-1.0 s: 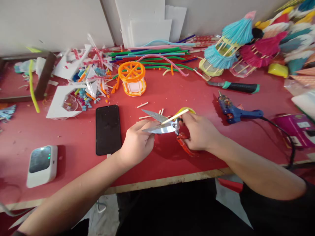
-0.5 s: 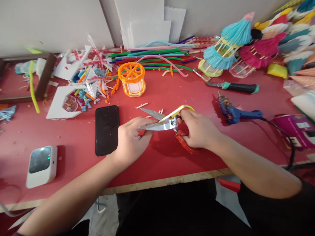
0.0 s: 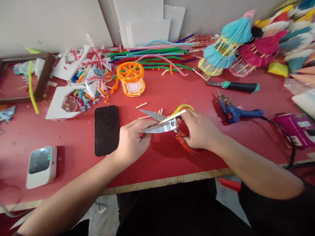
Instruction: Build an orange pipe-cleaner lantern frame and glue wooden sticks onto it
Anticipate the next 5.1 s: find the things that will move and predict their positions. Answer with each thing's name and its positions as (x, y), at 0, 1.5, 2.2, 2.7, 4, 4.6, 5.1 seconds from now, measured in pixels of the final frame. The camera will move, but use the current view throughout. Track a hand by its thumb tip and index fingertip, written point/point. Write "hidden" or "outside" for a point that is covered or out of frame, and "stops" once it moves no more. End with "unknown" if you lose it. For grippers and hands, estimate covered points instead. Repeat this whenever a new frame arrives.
yellow and red handled scissors: (174, 123) (184, 100) stops
longer wooden stick: (172, 117) (166, 123) (165, 129) (165, 129) (171, 118) (167, 125) (165, 128)
short wooden stick piece: hidden hidden hidden hidden (156, 119) (160, 124) hidden
left hand: (144, 130)/(159, 126) (158, 128)/(160, 128) (155, 134)/(158, 136) (156, 135)/(158, 139) (157, 122)/(162, 125) (156, 128)/(162, 123) (159, 130)/(163, 124)
right hand: (179, 133)/(181, 125) (173, 126)/(163, 124) (169, 131)/(164, 130) (169, 132)/(165, 133) (175, 122)/(168, 118) (163, 129)/(162, 129) (162, 131)/(165, 132)

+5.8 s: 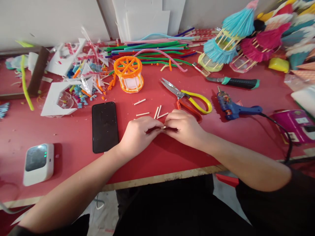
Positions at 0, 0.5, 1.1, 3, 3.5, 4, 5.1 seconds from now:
yellow and red handled scissors: (183, 96) (183, 96) (184, 97) hidden hidden (209, 144) (201, 142)
longer wooden stick: (164, 128) (164, 126) (165, 129) (166, 136) stops
left hand: (160, 128)/(163, 129) (163, 129)/(163, 129) (163, 130)/(162, 131) (168, 146)/(167, 147) (167, 145)/(167, 133) (167, 145)/(165, 128) (166, 144)/(169, 130)
right hand: (160, 128)/(164, 133) (175, 114)/(173, 115) (191, 111)/(194, 102) unknown

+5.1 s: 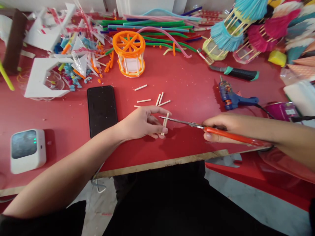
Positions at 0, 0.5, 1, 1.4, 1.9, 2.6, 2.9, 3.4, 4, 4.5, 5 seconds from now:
yellow and red handled scissors: (203, 127) (202, 127) (201, 127) (202, 126) (202, 127) (205, 100) (193, 92) (176, 102) (187, 114) (181, 119) (174, 117)
longer wooden stick: (166, 123) (166, 123) (166, 123) (166, 122) (166, 123) (171, 87) (160, 70) (149, 91) (166, 123) (167, 124) (164, 113)
short wooden stick piece: (163, 126) (163, 127) (164, 126) (164, 126) (164, 126) (149, 96) (146, 97) (145, 95) (143, 91) stops
left hand: (167, 131)/(170, 117) (167, 131)/(170, 117) (168, 131)/(170, 117) (168, 131)/(170, 117) (168, 131)/(170, 118) (152, 103)/(149, 91) (141, 99)/(144, 98) (154, 99)/(151, 100) (157, 124)/(162, 126) (164, 126)/(161, 131) (149, 119)/(160, 122)
right hand: (199, 143)/(218, 137) (198, 143)/(217, 137) (196, 142)/(215, 137) (197, 141)/(216, 136) (195, 142)/(217, 137) (188, 112)/(210, 112) (176, 102)/(199, 104) (169, 112)/(181, 108) (185, 112)/(197, 111) (180, 118)/(184, 113) (178, 123)/(179, 117)

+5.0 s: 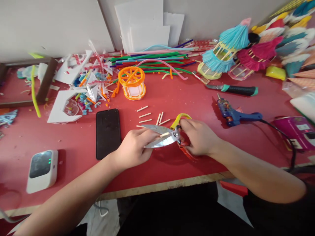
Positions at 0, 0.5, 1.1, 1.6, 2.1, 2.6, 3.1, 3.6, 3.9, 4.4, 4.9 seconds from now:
yellow and red handled scissors: (176, 135) (176, 129) (181, 116) (181, 116) (184, 108) (187, 102) (185, 103) (185, 99) stops
longer wooden stick: (164, 134) (164, 127) (153, 120) (149, 117) (150, 123) (148, 123) (148, 124) (150, 125) (151, 126) (159, 138) (170, 128)
left hand: (150, 140)/(160, 143) (154, 134)/(158, 138) (153, 121)/(151, 118) (153, 121)/(151, 117) (156, 126)/(151, 122) (153, 125)/(147, 125) (154, 126)/(148, 126) (155, 128)/(150, 127) (156, 127)/(149, 124) (165, 141)/(159, 125) (135, 109)/(131, 104)
right hand: (180, 141)/(181, 135) (179, 140)/(184, 133) (183, 125)/(187, 125) (182, 124)/(187, 126) (176, 121)/(190, 118) (190, 117)/(198, 114) (190, 113)/(191, 107) (189, 109)/(191, 102) (190, 107)/(191, 98) (158, 147)/(156, 133) (168, 132)/(166, 123)

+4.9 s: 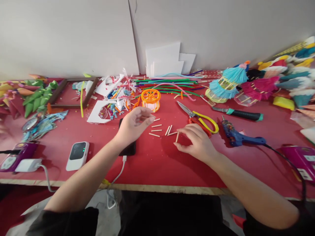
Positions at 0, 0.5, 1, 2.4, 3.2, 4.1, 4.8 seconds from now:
orange pipe-cleaner lantern frame: (151, 100) (151, 100) (151, 100) (151, 100) (147, 99) (144, 117) (149, 120)
blue hot glue gun: (238, 136) (238, 136) (238, 136) (238, 136) (241, 133) hidden (192, 137)
left hand: (153, 119)/(150, 115) (163, 142)/(163, 134) (155, 145)/(157, 127) (144, 119)/(137, 105) (152, 105)/(140, 92) (144, 123)/(149, 106) (153, 130)/(142, 109)
right hand: (175, 141)/(175, 133) (174, 139)/(176, 132) (174, 138)/(175, 130) (197, 135)/(190, 128) (249, 137)/(244, 125) unknown

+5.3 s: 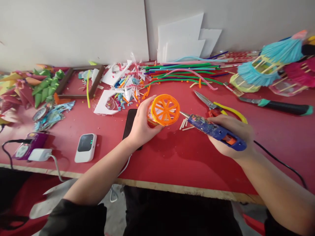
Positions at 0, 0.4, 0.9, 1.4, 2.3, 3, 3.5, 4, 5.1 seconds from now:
orange pipe-cleaner lantern frame: (163, 111) (160, 109) (157, 110) (163, 115) (165, 116) (165, 116) (165, 116) (165, 117) (166, 118)
blue hot glue gun: (216, 132) (216, 131) (214, 137) (208, 139) (209, 139) (217, 138) (216, 135) (215, 135) (222, 132)
left hand: (166, 124)/(157, 98) (165, 123)/(153, 98) (171, 127)/(156, 97) (170, 125)/(158, 100) (171, 128)/(161, 102) (172, 127)/(162, 102) (172, 128)/(161, 102) (172, 128)/(161, 102) (168, 125)/(162, 103)
right hand: (206, 130)/(204, 125) (205, 131)/(204, 124) (204, 136)/(201, 129) (203, 140)/(198, 134) (204, 139)/(204, 136) (210, 139)/(207, 134) (211, 135)/(212, 135) (211, 136)/(213, 135) (215, 130)/(216, 131)

